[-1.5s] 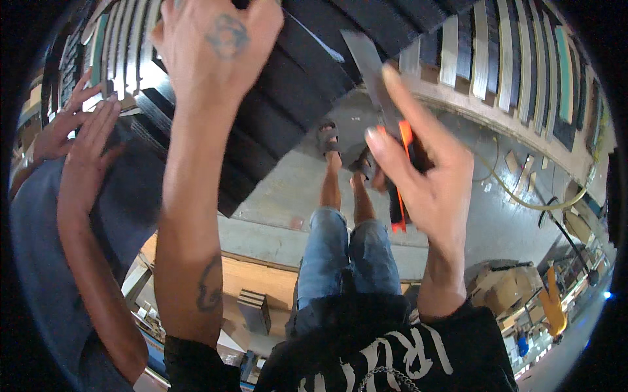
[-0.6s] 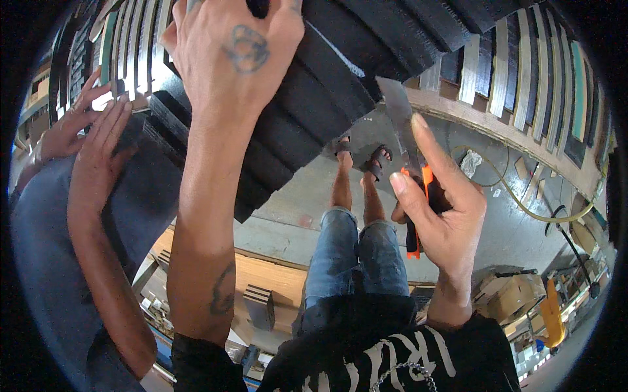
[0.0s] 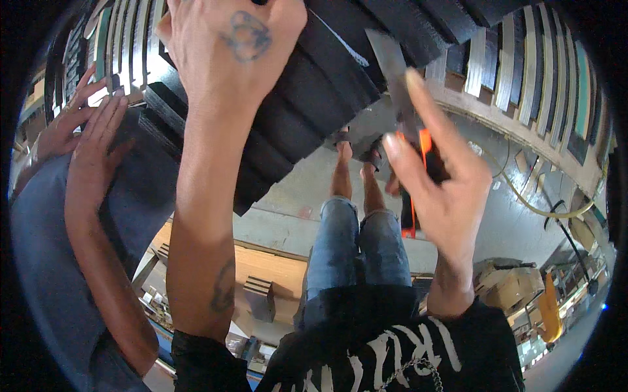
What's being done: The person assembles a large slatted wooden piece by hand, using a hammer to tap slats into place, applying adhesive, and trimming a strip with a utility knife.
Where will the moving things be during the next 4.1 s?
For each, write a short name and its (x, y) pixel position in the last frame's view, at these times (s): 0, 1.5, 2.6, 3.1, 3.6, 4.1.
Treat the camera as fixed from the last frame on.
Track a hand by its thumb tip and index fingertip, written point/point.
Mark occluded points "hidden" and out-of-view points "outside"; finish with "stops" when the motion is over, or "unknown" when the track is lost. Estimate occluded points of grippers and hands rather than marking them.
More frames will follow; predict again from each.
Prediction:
long black slatted panel: (351, 44) (366, 42) outside outside outside outside
orange and black utility knife: (410, 135) (413, 167) hidden hidden hidden hidden

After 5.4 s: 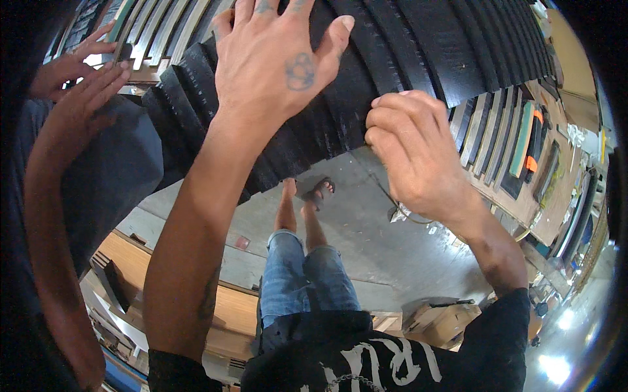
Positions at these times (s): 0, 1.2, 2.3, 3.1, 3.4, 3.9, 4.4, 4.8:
long black slatted panel: (402, 54) (397, 45) (406, 48) (380, 52) (384, 47) (388, 50) stops
yellow-green pneumatic nail gun: (548, 174) (548, 174) (548, 174) (550, 175) (586, 202) (523, 197) (494, 195) (497, 194)
left hand: (337, 23)/outside (333, 20)/outside (295, 122)/(284, 93) (379, 173)/(329, 146) (390, 172)/(341, 144) (376, 184)/(344, 144) (366, 190)/(346, 145) (359, 190)/(341, 144)
right hand: (377, 158)/(375, 140) (349, 158)/(368, 137) (432, 178)/(446, 167) (553, 186)/(552, 179) (585, 208)/(586, 196) (519, 211)/(517, 206) (481, 205)/(485, 199) (483, 205)/(484, 205)

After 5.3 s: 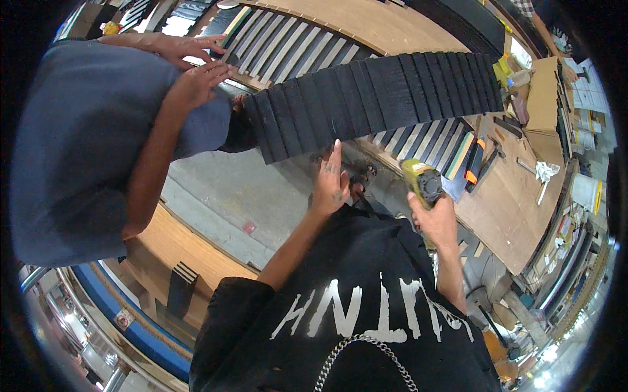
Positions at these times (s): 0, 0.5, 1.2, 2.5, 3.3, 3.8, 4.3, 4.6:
yellow-green pneumatic nail gun: (422, 186) (374, 162) (377, 160) (418, 173) (354, 146) (355, 146) (485, 202) (513, 200)
left hand: (342, 173)/(335, 142) (348, 176)/(338, 142) (350, 175)/(338, 142) (348, 173)/(338, 143) (352, 175)/(345, 143) (353, 177)/(345, 145) (350, 158)/(350, 160) (339, 134)/(342, 147)
right hand: (410, 194)/(416, 188) (369, 169)/(375, 164) (372, 169)/(379, 169) (409, 188)/(408, 182) (362, 152)/(369, 160) (359, 154)/(368, 163) (477, 202)/(479, 204) (505, 205)/(511, 202)

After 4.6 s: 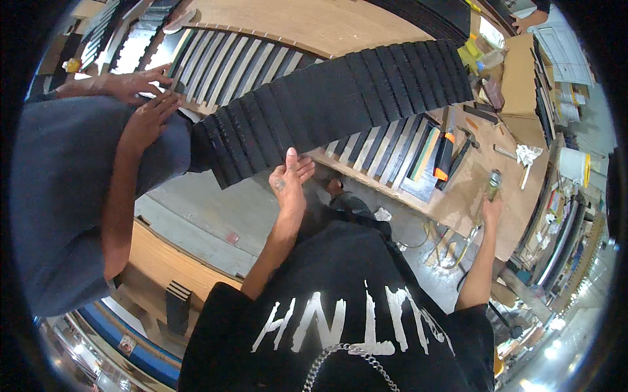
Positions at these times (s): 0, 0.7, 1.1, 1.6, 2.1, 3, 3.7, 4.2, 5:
long black slatted panel: (332, 100) (337, 97) (337, 101) (334, 101) (385, 98) (432, 175) (385, 161) (369, 154) (375, 143)
left hand: (291, 149)/(299, 160) (279, 151)/(284, 152) (247, 175)/(250, 173) (206, 137)/(203, 137) (164, 114)/(162, 105) (126, 99)/(137, 66) (102, 103)/(114, 57) (118, 94)/(126, 48) (131, 76)/(149, 69)
right hand: (485, 193)/(491, 189) (389, 132)/(389, 104) (399, 128)/(386, 101) (453, 70)/(457, 76) (524, 135)/(517, 128) (535, 251)/(545, 237) (529, 255)/(540, 242) (531, 253)/(539, 241) (542, 248)/(540, 238)

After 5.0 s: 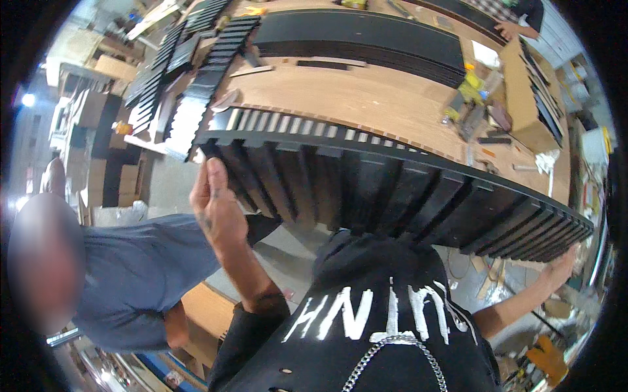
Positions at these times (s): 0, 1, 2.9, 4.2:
long black slatted panel: (402, 196) (358, 186) (308, 247) (311, 178)
left hand: (215, 159)/(228, 154) (197, 161)/(195, 131) (142, 235)/(136, 204) (197, 153)/(200, 146)
right hand: (573, 247)/(571, 240) (581, 200)/(570, 188) unknown

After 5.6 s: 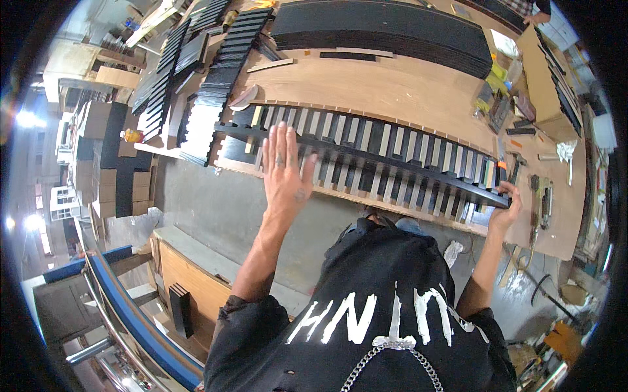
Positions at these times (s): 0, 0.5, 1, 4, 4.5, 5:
long black slatted panel: (373, 160) (379, 162) (380, 160) (402, 208) (376, 183) (357, 154)
left hand: (311, 156)/(290, 129) (321, 164)/(295, 136) (349, 172)/(348, 143) (433, 204)/(405, 188) (423, 206)/(420, 180) (410, 182)/(422, 151)
right hand: (516, 192)/(502, 183) (517, 193)/(501, 183) (517, 192)/(502, 182) (517, 178)/(521, 178) (510, 202)/(507, 196) (503, 204)/(496, 198)

